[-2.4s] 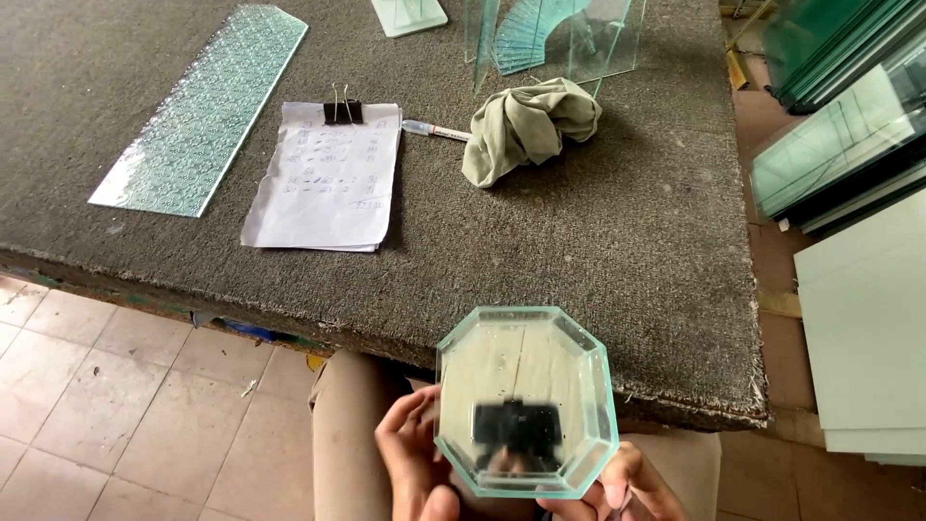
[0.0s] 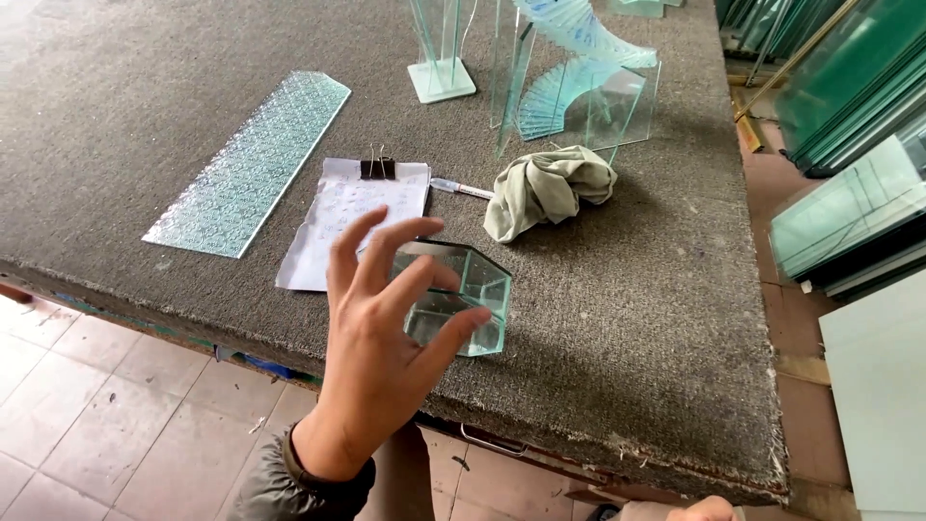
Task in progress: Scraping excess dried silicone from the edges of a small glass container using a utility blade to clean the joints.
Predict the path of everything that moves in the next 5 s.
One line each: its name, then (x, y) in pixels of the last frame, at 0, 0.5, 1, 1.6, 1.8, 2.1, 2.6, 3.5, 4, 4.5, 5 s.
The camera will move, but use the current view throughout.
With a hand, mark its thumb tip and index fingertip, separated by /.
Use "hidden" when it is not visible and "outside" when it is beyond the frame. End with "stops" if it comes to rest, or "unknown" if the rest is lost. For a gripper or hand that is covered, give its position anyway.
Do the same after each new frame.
octagonal glass container with mirror base: (451, 300) (459, 291) (438, 309) (405, 353) (396, 357) (457, 387) (440, 388) (492, 363) (514, 379) stops
metal utility blade: hidden hidden hidden outside (600, 520) (619, 517) (627, 495) (645, 447) (629, 440) (623, 431) (624, 429)
left hand: (487, 308)/(451, 296) (497, 313)/(459, 302) (467, 365)/(432, 345) (417, 412)/(399, 421) (407, 420)/(393, 421) (421, 460)/(417, 434) (397, 460)/(400, 434) (536, 391)/(468, 347) (555, 389)/(511, 381) stops

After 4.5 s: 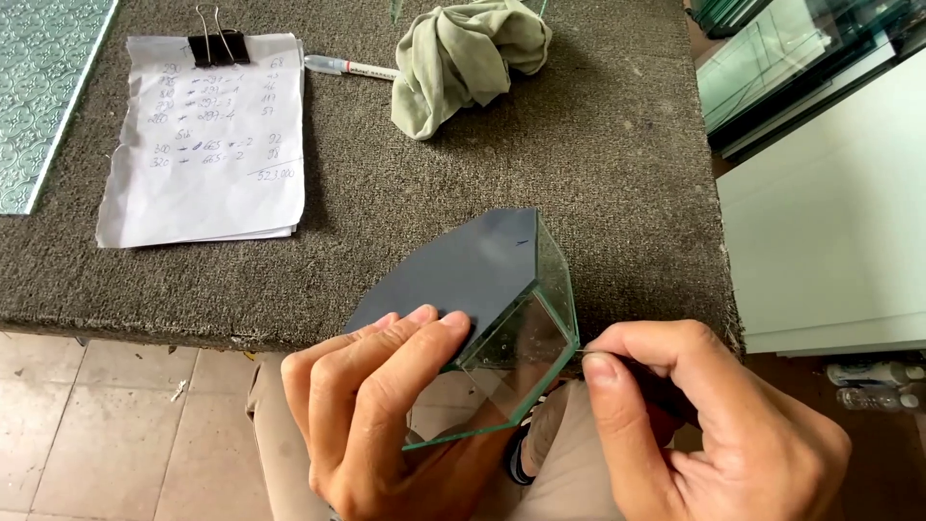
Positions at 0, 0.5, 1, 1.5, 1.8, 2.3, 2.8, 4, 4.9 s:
octagonal glass container with mirror base: (470, 321) (472, 322) (474, 323) (475, 323) (475, 323) (481, 322) (478, 325) (434, 307) (435, 309)
metal utility blade: (615, 359) (616, 357) (620, 361) (613, 384) (627, 361) (612, 391) (609, 396) (566, 358) (540, 353)
left hand: (523, 326)/(460, 328) (520, 326)/(463, 331) (533, 335)/(471, 334) (531, 350)/(467, 333) (524, 360)/(467, 333) (532, 360)/(472, 331) (534, 354)/(477, 334) (517, 329)/(392, 284) (508, 311)/(404, 295)
right hand: (612, 339)/(594, 360) (617, 341)/(598, 359) (618, 342)/(596, 364) (607, 352)/(582, 378) (613, 351)/(592, 373) (605, 369)/(578, 391) (609, 360)/(580, 385) (598, 351)/(558, 336) (582, 356)/(536, 341)

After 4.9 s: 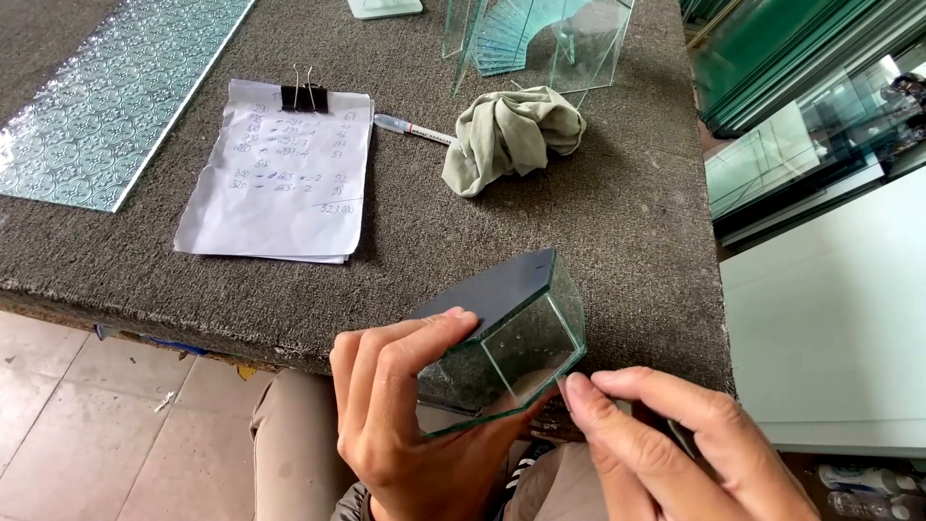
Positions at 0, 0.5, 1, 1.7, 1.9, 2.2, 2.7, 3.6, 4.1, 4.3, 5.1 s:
metal utility blade: (570, 394) (574, 391) (565, 398) (570, 390) (567, 392) (569, 391) (572, 389) (567, 394) (620, 383) (610, 366) (609, 364)
left hand: (552, 351)/(468, 326) (556, 348)/(471, 328) (563, 346)/(477, 329) (557, 343)/(478, 330) (560, 345)/(477, 330) (557, 345)/(479, 331) (561, 348)/(479, 333) (554, 340)/(478, 331) (567, 354)/(479, 335) (573, 356)/(480, 337) (573, 364)/(477, 338)
right hand: (606, 401)/(569, 382) (611, 406)/(575, 379) (630, 395)/(577, 375) (621, 390)/(573, 380) (621, 387)/(573, 378) (615, 386)/(575, 379) (609, 379)/(580, 373) (618, 380)/(578, 378) (663, 370)/(642, 369) (641, 359)/(630, 363) (637, 352)/(634, 357)

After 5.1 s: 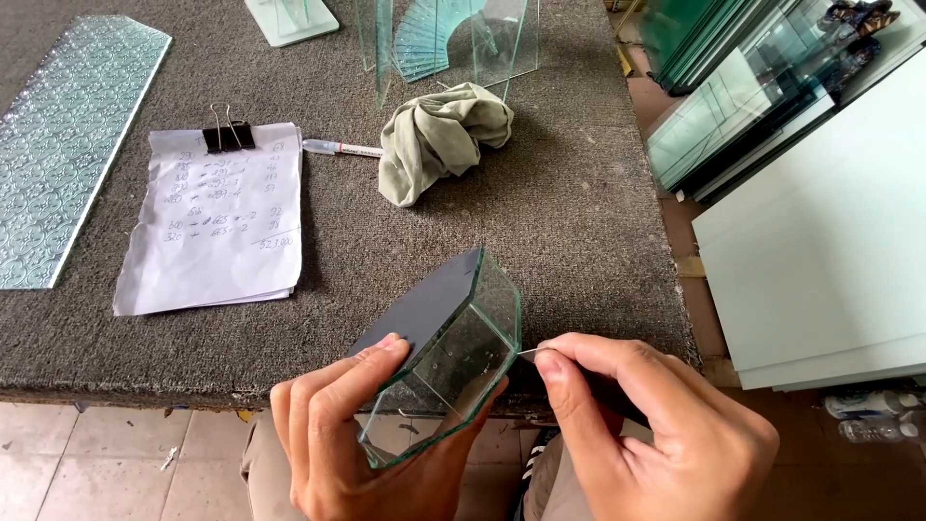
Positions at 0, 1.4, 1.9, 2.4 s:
octagonal glass container with mirror base: (435, 356) (412, 314) (427, 319) (410, 302)
metal utility blade: (541, 355) (606, 297) stops
left hand: (505, 361)/(398, 355) (453, 330)/(358, 296) (450, 331)/(374, 293) (425, 323)/(348, 274)

